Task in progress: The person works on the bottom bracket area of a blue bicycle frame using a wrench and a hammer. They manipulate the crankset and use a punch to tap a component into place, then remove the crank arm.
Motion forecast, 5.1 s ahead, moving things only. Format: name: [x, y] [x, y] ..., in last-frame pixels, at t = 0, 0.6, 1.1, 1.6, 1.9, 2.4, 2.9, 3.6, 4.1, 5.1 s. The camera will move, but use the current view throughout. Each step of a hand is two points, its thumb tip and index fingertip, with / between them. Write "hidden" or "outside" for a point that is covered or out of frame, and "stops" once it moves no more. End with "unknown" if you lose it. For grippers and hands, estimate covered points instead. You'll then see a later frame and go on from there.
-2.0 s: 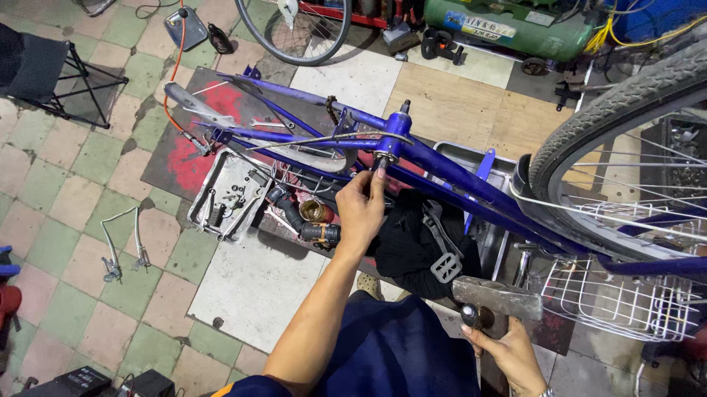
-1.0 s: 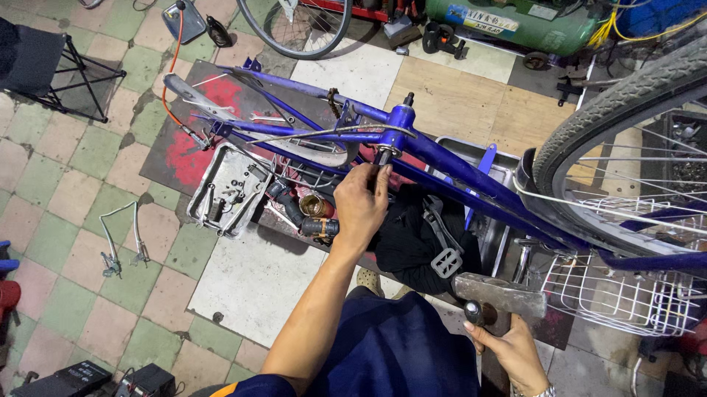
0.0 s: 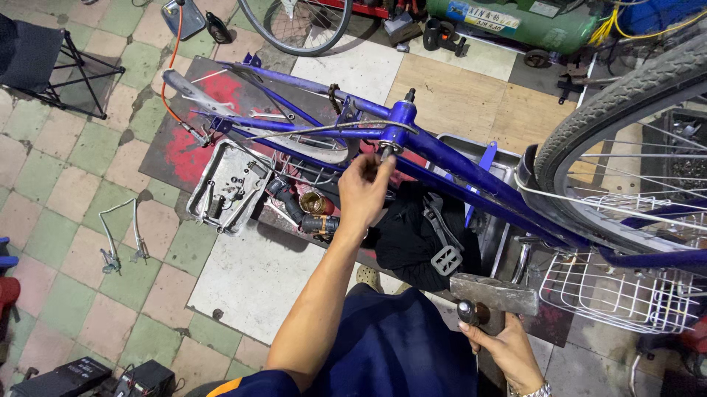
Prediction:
wooden-handled steel hammer: [493, 300] [478, 263] [463, 255] [469, 262] [467, 259] [465, 258] [469, 259] [496, 258] [513, 255] [479, 85]
dark-handled screwdriver punch: [473, 313] [442, 280] [270, 198] [275, 138] [289, 138] [282, 153] [308, 155] [329, 110] [349, 120] [401, 97]
left hand: [390, 157]/[384, 167] [437, 293]/[432, 245] [277, 176]/[303, 183] [273, 103]/[308, 130] [300, 105]/[326, 131] [291, 124]/[320, 131] [332, 127]/[348, 132] [380, 84]/[369, 117] [404, 97]/[376, 123] [443, 95]/[436, 78]
right hand: [460, 324]/[468, 329] [449, 295]/[458, 274] [440, 277]/[442, 264] [445, 283]/[450, 262] [443, 279]/[451, 257] [441, 279]/[449, 252] [443, 279]/[454, 250] [466, 278]/[467, 265] [469, 271]/[472, 264] [395, 145]/[472, 104]

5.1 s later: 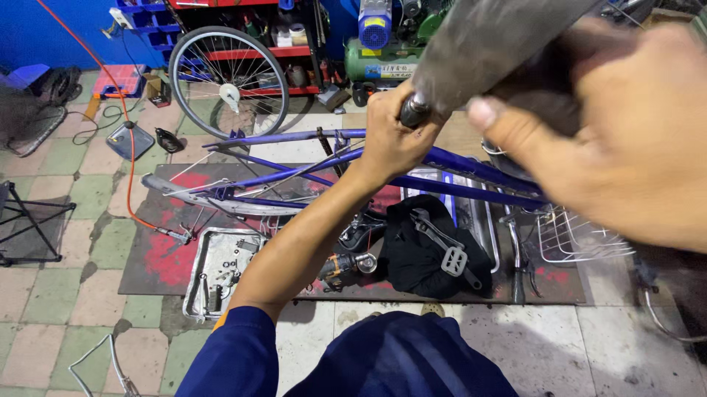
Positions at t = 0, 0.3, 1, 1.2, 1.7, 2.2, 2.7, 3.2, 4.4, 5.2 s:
wooden-handled steel hammer: [514, 55] [492, 55] [487, 142] [469, 212] [502, 264] [488, 271] stops
dark-handled screwdriver punch: [413, 112] [403, 117] [367, 155] [391, 214] [446, 266] [437, 283] [438, 283] [439, 284] stops
left hand: [445, 101]/[436, 91] [443, 87]/[433, 88] [394, 138]/[390, 164] [375, 173]/[385, 194] [387, 188]/[402, 197] [389, 187]/[402, 197] [390, 190]/[401, 201] [392, 190]/[399, 200] [381, 181]/[395, 193] [390, 182]/[392, 188]
right hand: [472, 108]/[504, 74] [474, 123]/[523, 102] [456, 201]/[480, 187] [442, 252]/[446, 229] [486, 290]/[490, 283] [474, 293]/[481, 284] [478, 297]/[482, 289] stops

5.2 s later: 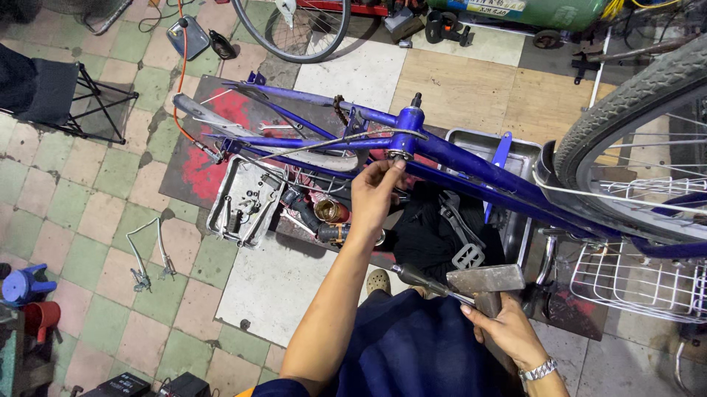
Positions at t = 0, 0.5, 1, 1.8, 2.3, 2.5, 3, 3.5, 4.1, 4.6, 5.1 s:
wooden-handled steel hammer: [486, 286] [490, 286] [494, 256] [510, 261] [511, 345] [513, 346] [517, 294] [518, 344] [508, 350] [489, 283] [456, 299]
dark-handled screwdriver punch: [426, 282] [430, 282] [418, 258] [387, 225] [557, 281] [560, 269] [571, 254] [566, 274] [521, 276] [308, 101] [365, 100]
left hand: [399, 164]/[402, 170] [402, 177]/[396, 175] [443, 252]/[441, 263] [499, 212]/[456, 222] [600, 269]/[555, 254] [599, 257]/[556, 243] [604, 250]/[564, 232] [607, 268]/[559, 247] [536, 266]/[523, 240] [356, 90]/[354, 107] [415, 96]/[406, 108]
right hand: [461, 307]/[474, 299] [466, 308]/[476, 302] [473, 279]/[476, 270] [488, 279]/[492, 271] [492, 287]/[492, 287] [494, 289]/[496, 286] [497, 288]/[501, 288] [496, 289]/[494, 289] [484, 294]/[482, 300] [462, 295]/[468, 285] [429, 307]/[432, 307]

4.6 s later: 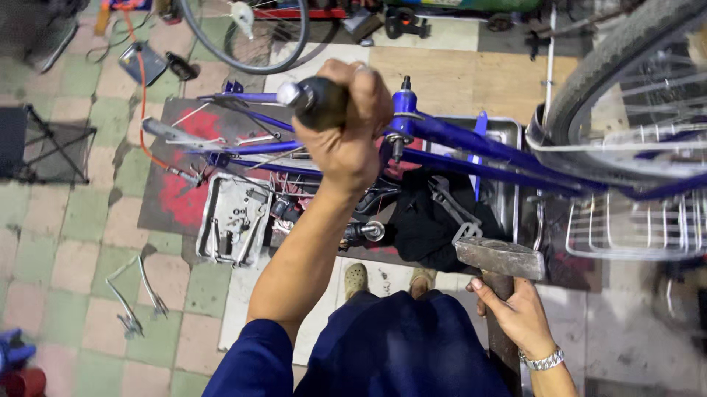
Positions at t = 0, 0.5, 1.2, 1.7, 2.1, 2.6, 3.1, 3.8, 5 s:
wooden-handled steel hammer: [499, 266] [471, 287] [511, 268] [556, 239] [549, 234] [558, 152] outside [483, 243] [494, 251]
dark-handled screwdriver punch: [320, 104] [376, 97] [420, 119] [389, 102] [391, 92] [419, 107] [424, 102] [404, 221] [443, 276]
left hand: [370, 87]/[366, 105] [429, 86]/[418, 100] [455, 113]/[438, 120] [441, 96]/[416, 111] [439, 92]/[417, 105] [449, 107]/[447, 99] [456, 101]/[437, 109] [428, 212]/[431, 226] [391, 143]/[405, 158]
right hand: [476, 282]/[478, 272] [446, 300]/[448, 300] [479, 290]/[474, 285] [510, 266]/[516, 270] [503, 268]/[510, 260] [455, 247]/[512, 190] [528, 198]/[583, 255] [441, 281]/[458, 259] [483, 277]/[489, 267]

